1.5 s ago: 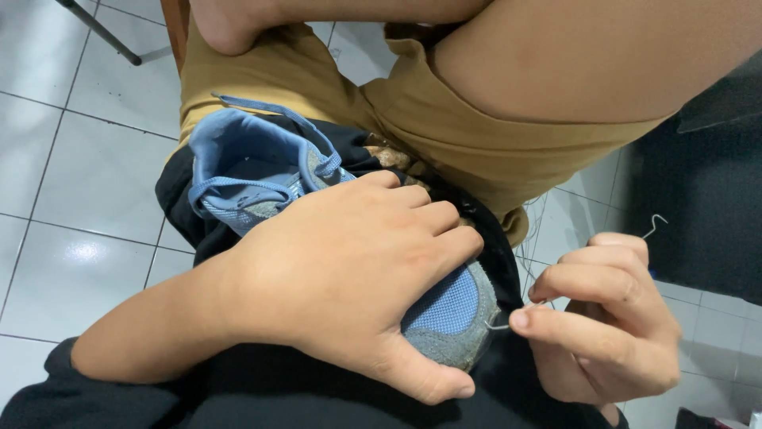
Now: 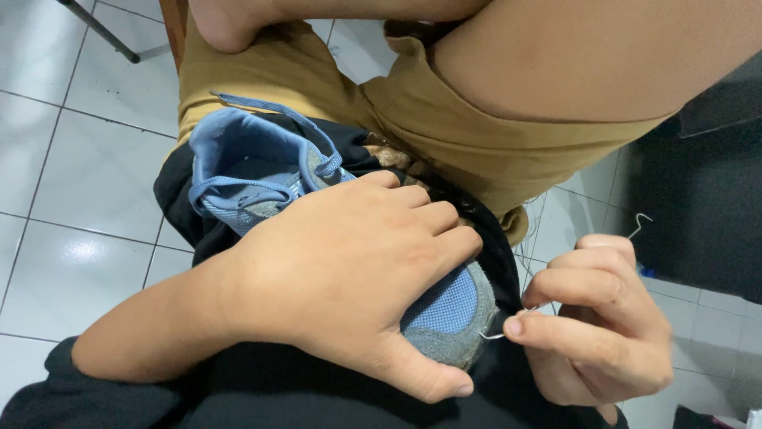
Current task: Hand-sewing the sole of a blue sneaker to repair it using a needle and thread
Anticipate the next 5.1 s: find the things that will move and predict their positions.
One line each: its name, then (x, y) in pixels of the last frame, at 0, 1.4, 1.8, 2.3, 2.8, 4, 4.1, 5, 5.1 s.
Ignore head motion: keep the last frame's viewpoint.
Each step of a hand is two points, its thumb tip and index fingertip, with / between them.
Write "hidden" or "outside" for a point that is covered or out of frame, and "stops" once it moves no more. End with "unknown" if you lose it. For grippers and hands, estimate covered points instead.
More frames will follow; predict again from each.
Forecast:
thin hooked metal wire needle: (564, 287) (578, 286) (579, 291) (581, 280) (585, 285) (542, 296) (543, 291) stops
right hand: (531, 321)/(511, 321) (542, 318)/(520, 319) (544, 320)/(517, 326) (544, 300)/(519, 312) (551, 310)/(529, 319) (514, 305)/(508, 311) (520, 306)/(512, 305) (517, 293)/(505, 303) (519, 300)/(506, 305)

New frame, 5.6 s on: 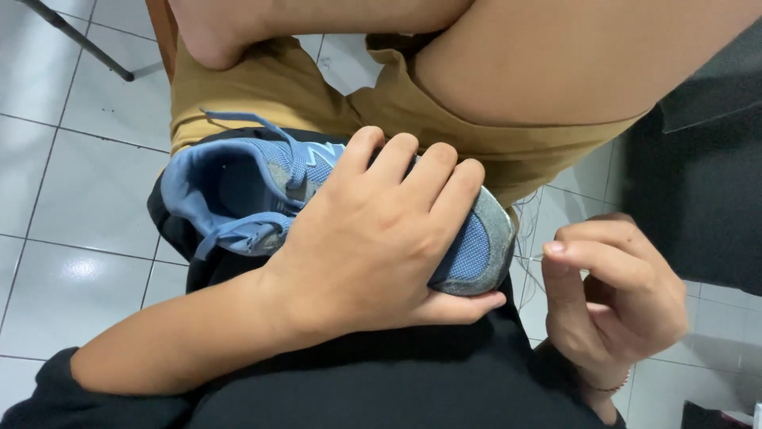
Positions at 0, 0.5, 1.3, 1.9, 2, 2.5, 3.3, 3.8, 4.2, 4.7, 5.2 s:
left hand: (506, 301)/(457, 174) (502, 303)/(458, 176) (497, 308)/(450, 191) (495, 306)/(446, 193) (495, 307)/(446, 197) (494, 306)/(448, 193) (492, 313)/(443, 201) stops
right hand: (555, 242)/(555, 249) (532, 240)/(528, 240) (539, 249)/(521, 262) (539, 248)/(518, 261) (535, 252)/(519, 262) (537, 248)/(521, 263) (527, 261)/(516, 260) (526, 259)/(517, 261) (528, 263)/(520, 259) (533, 263)/(516, 265) (525, 260)/(516, 263)

